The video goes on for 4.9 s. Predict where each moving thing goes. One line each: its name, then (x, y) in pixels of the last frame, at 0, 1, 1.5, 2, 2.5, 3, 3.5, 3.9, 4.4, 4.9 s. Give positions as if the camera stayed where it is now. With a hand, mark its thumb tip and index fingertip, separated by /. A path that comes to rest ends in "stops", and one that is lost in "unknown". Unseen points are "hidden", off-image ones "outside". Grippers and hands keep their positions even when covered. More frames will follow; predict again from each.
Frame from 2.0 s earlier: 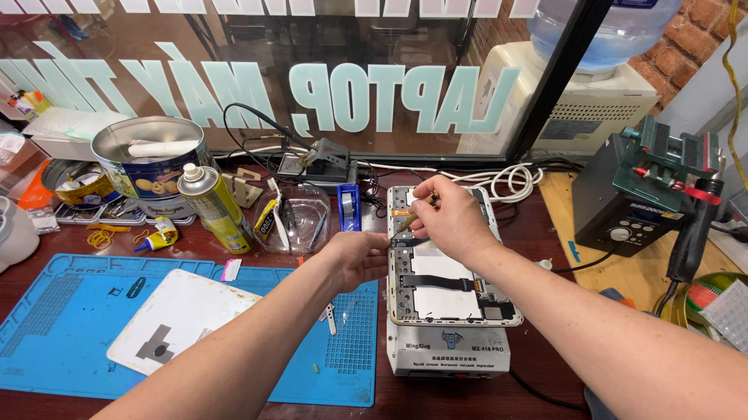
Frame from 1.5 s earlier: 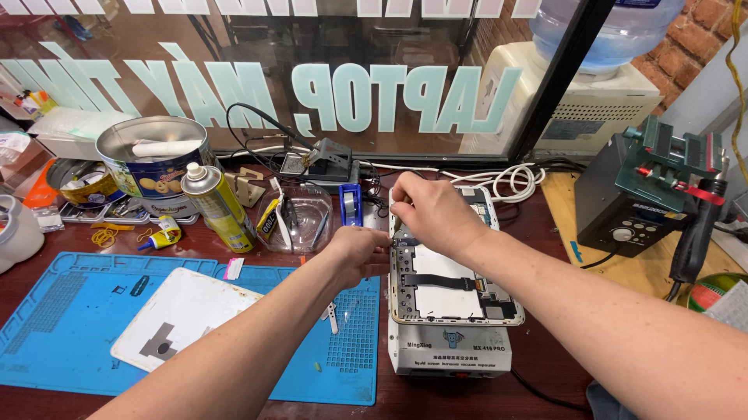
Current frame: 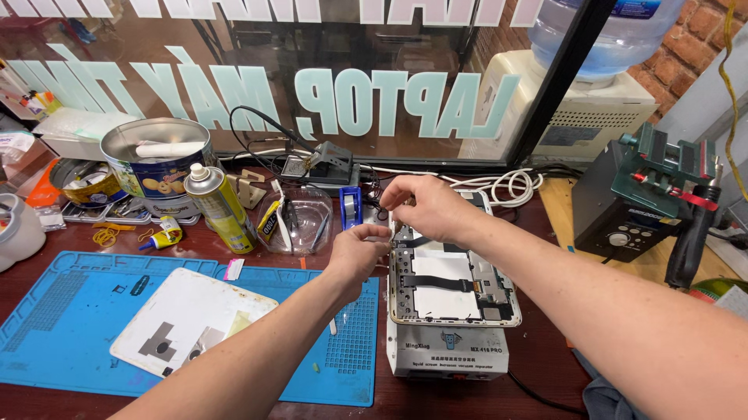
small gold precision screwdriver: (394, 219) (434, 220) (444, 233) (434, 228) (421, 229) (404, 231) (390, 236) hidden hidden hidden
left hand: (390, 247)/(391, 238) (318, 263)/(317, 265) (277, 280)/(283, 278) (282, 274)/(282, 276) (382, 246)/(388, 251) (390, 251)/(395, 249) (389, 251)/(396, 250) (387, 249)/(393, 248) (395, 252)/(393, 248) (394, 251)/(392, 250)
right hand: (397, 211)/(384, 209) (431, 214)/(432, 202) (442, 225)/(440, 215) (427, 222)/(427, 213) (414, 220)/(414, 211) (406, 220)/(406, 209) (385, 221)/(389, 210) (382, 216)/(378, 211) (384, 217)/(373, 216) (391, 223)/(373, 215)

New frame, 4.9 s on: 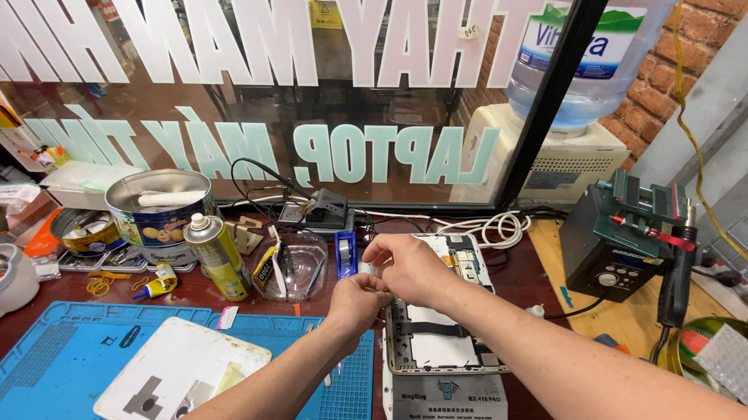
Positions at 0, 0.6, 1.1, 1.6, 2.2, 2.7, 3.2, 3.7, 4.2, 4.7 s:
small gold precision screwdriver: hidden (415, 267) (414, 271) (432, 275) (445, 284) (502, 309) (464, 272) (408, 284) (432, 265) (457, 297)
left hand: (391, 296)/(389, 294) (390, 298)/(384, 290) (388, 299)/(385, 294) (387, 292)/(382, 294) (335, 308)/(331, 308) (275, 327)/(271, 325) (282, 306)/(281, 305) (388, 302)/(387, 293) (390, 291)/(389, 294) (389, 290)/(392, 294)
right hand: (387, 269)/(369, 262) (413, 263)/(409, 244) (414, 265)/(412, 247) (438, 261)/(434, 250) (455, 272)/(452, 262) (502, 282)/(503, 259) (446, 282)/(445, 259) (409, 293)/(392, 267) (424, 271)/(419, 255) (438, 313)/(452, 307)

